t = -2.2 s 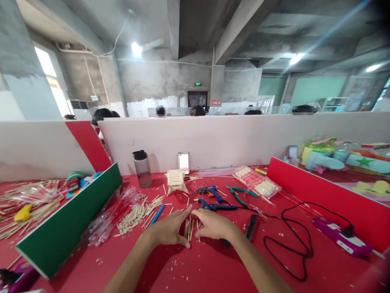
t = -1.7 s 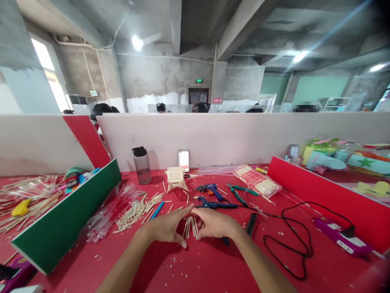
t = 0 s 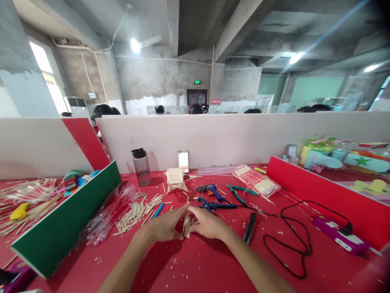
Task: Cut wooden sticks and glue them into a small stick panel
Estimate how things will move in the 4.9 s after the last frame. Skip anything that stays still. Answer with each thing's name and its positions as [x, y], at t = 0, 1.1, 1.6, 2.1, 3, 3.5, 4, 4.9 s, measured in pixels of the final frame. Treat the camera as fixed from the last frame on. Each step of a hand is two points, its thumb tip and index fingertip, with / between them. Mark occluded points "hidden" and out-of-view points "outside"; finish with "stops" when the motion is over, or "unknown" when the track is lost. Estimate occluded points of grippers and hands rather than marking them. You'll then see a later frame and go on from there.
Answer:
bunch of short wooden sticks: [186, 227] [183, 226] [181, 221] [181, 220] [183, 221] [184, 221] [183, 221] [185, 215]
left hand: [181, 241]/[189, 204] [184, 229]/[182, 219] [177, 222]/[178, 223] unknown
right hand: [190, 231]/[183, 217] [189, 226]/[181, 211] [189, 224]/[182, 209] [188, 224]/[181, 210] [186, 224]/[181, 218] [187, 225]/[182, 221] [186, 222]/[183, 220] [184, 214]/[183, 211]

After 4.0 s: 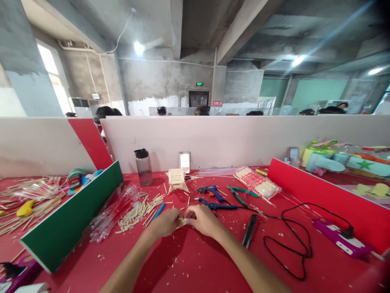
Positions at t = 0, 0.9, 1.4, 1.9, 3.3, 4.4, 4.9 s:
bunch of short wooden sticks: [183, 221] [186, 215] [186, 213] stops
left hand: [180, 223]/[180, 225] [193, 221]/[190, 210] [192, 216]/[192, 203] [193, 219]/[190, 200] [194, 222]/[190, 199] [194, 224]/[195, 205] [197, 223]/[189, 197]
right hand: [187, 221]/[184, 219] [185, 213]/[184, 211] [185, 210]/[184, 207] [185, 212]/[183, 210] stops

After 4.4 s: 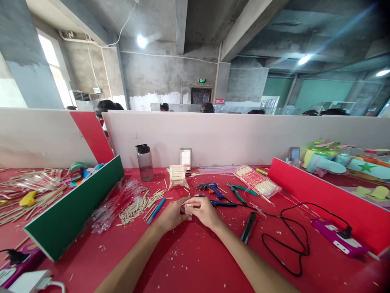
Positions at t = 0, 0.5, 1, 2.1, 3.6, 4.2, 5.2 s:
left hand: [194, 219]/[195, 202] [196, 219]/[189, 193] [197, 218]/[189, 192] [198, 219]/[192, 198] [200, 214]/[199, 216] [199, 216]/[198, 217] [195, 208]/[194, 213]
right hand: [184, 208]/[183, 205] [184, 209]/[183, 205] [185, 209]/[183, 206] [189, 203]/[189, 200] stops

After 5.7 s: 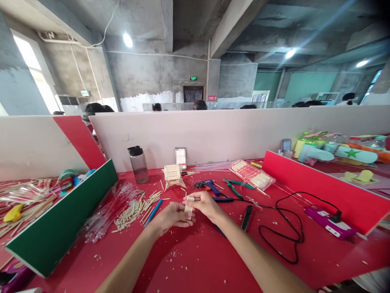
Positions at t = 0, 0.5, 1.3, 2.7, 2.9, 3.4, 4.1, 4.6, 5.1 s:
bunch of short wooden sticks: [189, 207] [188, 207] [185, 203] [183, 203] stops
blue-handled cutting pliers: [221, 201] [221, 201] [221, 201] [201, 200] stops
left hand: [194, 216]/[194, 217] [193, 215]/[193, 216] [191, 210]/[190, 213] [187, 211]/[187, 214] stops
right hand: [185, 203]/[183, 200] [185, 202]/[183, 198] [203, 216]/[209, 198] [204, 203]/[200, 204] [204, 203]/[200, 203] [205, 203]/[202, 202] [205, 204]/[202, 205] stops

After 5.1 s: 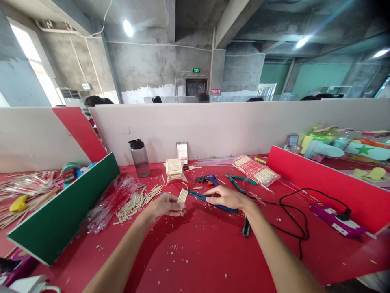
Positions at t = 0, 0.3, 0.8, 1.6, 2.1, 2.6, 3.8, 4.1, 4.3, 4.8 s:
bunch of short wooden sticks: [182, 198] [182, 198] [182, 198] [181, 198] [182, 198] [182, 198] [186, 218] stops
blue-handled cutting pliers: [203, 197] [202, 196] [202, 196] [202, 197] [202, 197] [202, 197] [202, 191] [192, 191] [191, 190] [187, 191]
left hand: [188, 206]/[186, 210] [187, 206]/[186, 210] [187, 206]/[186, 210] [187, 207]/[185, 210] [187, 207]/[185, 211] [188, 206]/[186, 211] [184, 195]/[179, 202] [181, 187]/[179, 197] stops
right hand: [206, 200]/[202, 202] [206, 200]/[202, 200] [205, 200]/[203, 202] [205, 200]/[201, 201] [205, 200]/[201, 201] [205, 200]/[203, 202] [205, 195]/[200, 191] [197, 196]/[191, 189] [196, 196]/[190, 188] [191, 193]/[193, 202]

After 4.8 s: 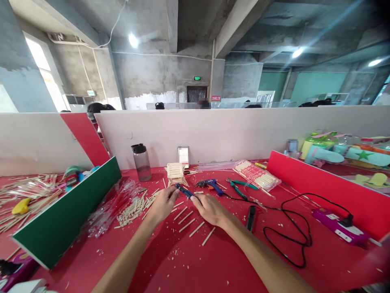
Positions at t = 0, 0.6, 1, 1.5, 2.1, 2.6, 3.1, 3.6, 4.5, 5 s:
bunch of short wooden sticks: [187, 223] [187, 223] [187, 223] [187, 223] [187, 223] [184, 221] [186, 215] stops
blue-handled cutting pliers: [189, 195] [189, 193] [204, 191] [209, 206] [213, 202] stops
left hand: [180, 190]/[179, 199] [180, 191]/[178, 201] [180, 203]/[179, 209] [177, 208]/[179, 209] [175, 209]/[176, 210] [167, 209]/[168, 210] [184, 220]/[181, 215] [180, 218]/[182, 218] [177, 218]/[184, 218] [175, 218]/[181, 220]
right hand: [192, 196]/[194, 206] [192, 197]/[196, 206] [203, 192]/[208, 195] [208, 211]/[211, 201] [204, 234]/[204, 234] [194, 226]/[191, 219] [191, 217]/[189, 210] [190, 218]/[189, 218] [194, 220]/[188, 216] [188, 217]/[189, 217]

